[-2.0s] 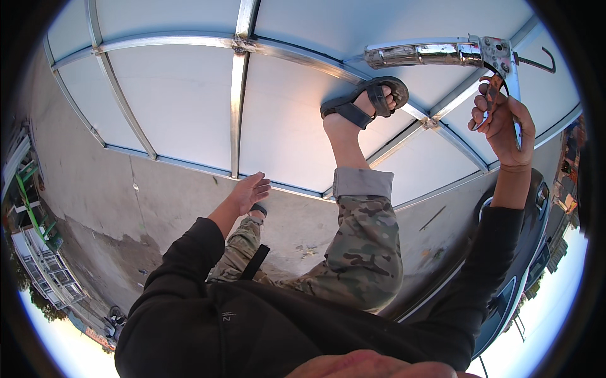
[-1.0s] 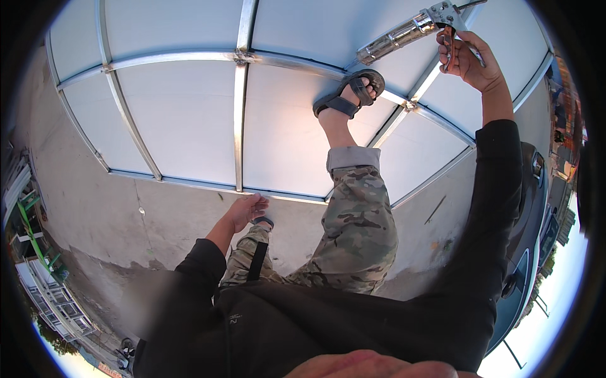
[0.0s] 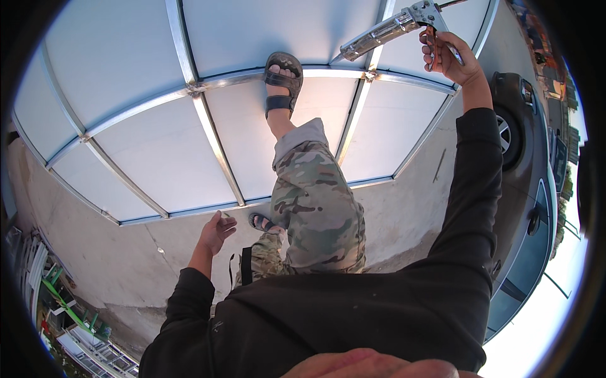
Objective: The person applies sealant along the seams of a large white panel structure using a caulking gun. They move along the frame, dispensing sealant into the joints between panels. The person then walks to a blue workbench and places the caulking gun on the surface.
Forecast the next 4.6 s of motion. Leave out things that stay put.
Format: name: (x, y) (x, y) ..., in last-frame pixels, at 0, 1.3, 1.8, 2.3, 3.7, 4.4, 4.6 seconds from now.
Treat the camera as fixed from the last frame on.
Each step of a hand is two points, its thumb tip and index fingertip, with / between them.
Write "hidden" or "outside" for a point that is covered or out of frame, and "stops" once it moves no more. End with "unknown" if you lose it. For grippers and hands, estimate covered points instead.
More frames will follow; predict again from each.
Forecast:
metal caulking gun with white sealant tube: (400, 26) (343, 24) (356, 63) (293, 42) hidden hidden hidden
left hand: (217, 212)/(222, 224) (227, 222)/(234, 227) outside unknown
right hand: (439, 33)/(426, 39) (338, 18)/(350, 33) (354, 201)/(362, 158) (358, 115)/(351, 83) unknown

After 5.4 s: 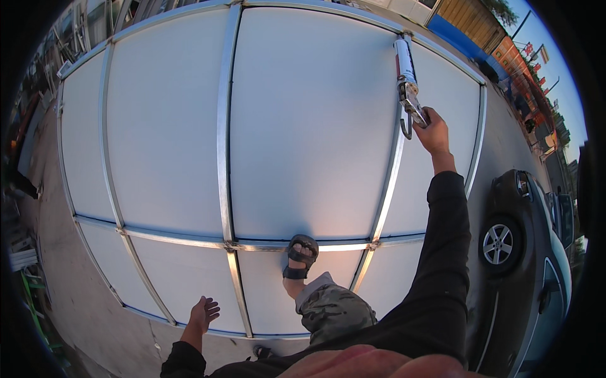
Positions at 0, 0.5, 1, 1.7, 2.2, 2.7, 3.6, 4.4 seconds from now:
metal caulking gun with white sealant tube: (407, 81) (367, 47) (367, 37) (358, 43) (360, 59) (367, 72) (368, 68) (361, 87)
left hand: (202, 297)/(212, 300) (193, 306)/(204, 308) (187, 315)/(198, 317) (192, 320)/(203, 322) (192, 321)/(203, 323) (191, 321)/(202, 323) (190, 326)/(201, 327) (193, 329)/(204, 330)
right hand: (416, 121)/(421, 110) (360, 88)/(372, 81) (349, 73)/(360, 70) (338, 78)/(353, 75) (348, 99)/(360, 92) (359, 114)/(368, 106) (343, 104)/(357, 104) (340, 128)/(355, 123)

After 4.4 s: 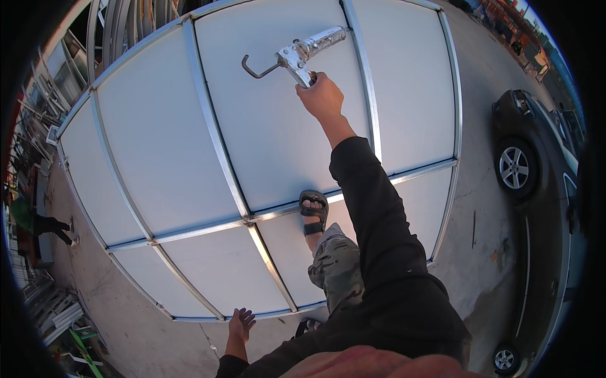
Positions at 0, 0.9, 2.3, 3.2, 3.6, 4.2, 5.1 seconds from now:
metal caulking gun with white sealant tube: (306, 49) (323, 77) (333, 119) (346, 194) (347, 207) (354, 169) (322, 182)
left hand: (234, 309)/(245, 309) (233, 311)/(243, 311) (230, 327)/(242, 327) (235, 339)/(245, 338) (239, 342)/(248, 341) (252, 338)/(262, 334) (271, 212)/(290, 206)
right hand: (300, 88)/(313, 80) (336, 115)/(342, 103) (331, 163)/(339, 151) (343, 232)/(350, 222) (341, 244)/(350, 234) (350, 177)/(369, 185) (356, 203)/(338, 202)

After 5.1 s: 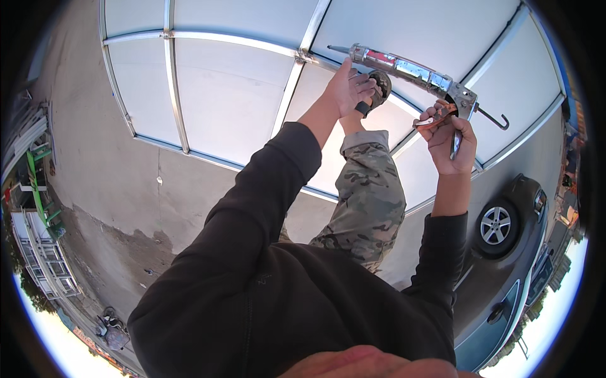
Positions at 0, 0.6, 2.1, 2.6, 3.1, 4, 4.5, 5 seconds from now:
metal caulking gun with white sealant tube: (426, 77) (395, 61) hidden hidden hidden (395, 38) (460, 35) (496, 16)
left hand: (344, 61)/(359, 71) (335, 47)/(346, 53) (237, 145)/(238, 146) (240, 164)/(243, 166) (244, 169)/(246, 170) outside outside (268, 82)/(274, 91)
right hand: (455, 119)/(440, 105) (422, 76)/(407, 71) unknown

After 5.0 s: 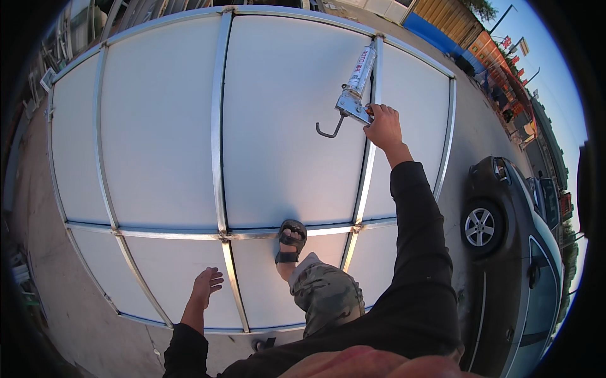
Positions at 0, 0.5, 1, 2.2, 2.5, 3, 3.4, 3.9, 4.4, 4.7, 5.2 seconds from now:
metal caulking gun with white sealant tube: (355, 87) (352, 75) (353, 71) (374, 374) (360, 366) outside (290, 374) (265, 370) (50, 282) (45, 103) (86, 55)
left hand: (208, 268)/(217, 270) (208, 275)/(218, 278) (203, 283)/(215, 285) outside outside outside outside outside (163, 377)/outside (158, 369)/(164, 373) (160, 360)/(167, 365)
right hand: (371, 124)/(370, 108) (368, 108)/(367, 95) (370, 102)/(369, 93) outside (359, 377)/(362, 377) outside outside outside/(270, 377) (99, 330)/(82, 317) (57, 126)/(51, 125) (94, 69)/(91, 69)

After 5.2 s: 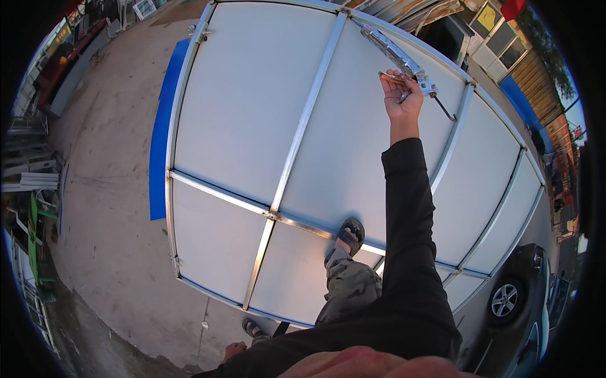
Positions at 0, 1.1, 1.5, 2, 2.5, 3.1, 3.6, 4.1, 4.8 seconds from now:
metal caulking gun with white sealant tube: (403, 60) (397, 80) (384, 120) (360, 186) (339, 227) (335, 217) (403, 141) (393, 113) (383, 135)
left hand: (243, 342)/(245, 348) (234, 345)/(237, 351) (224, 353)/(226, 359) (219, 364)/(220, 369) (219, 365)/(221, 371) (232, 352)/(234, 358) (234, 337)/(237, 343) (236, 335)/(238, 341) (233, 341)/(235, 347)
right hand: (406, 79)/(405, 76) (402, 96)/(397, 96) (391, 140)/(384, 140) (365, 209)/(360, 209) (346, 249)/(341, 251) (341, 233)/(337, 233) (405, 174)/(401, 160) (393, 137)/(391, 129) (384, 157)/(380, 149)

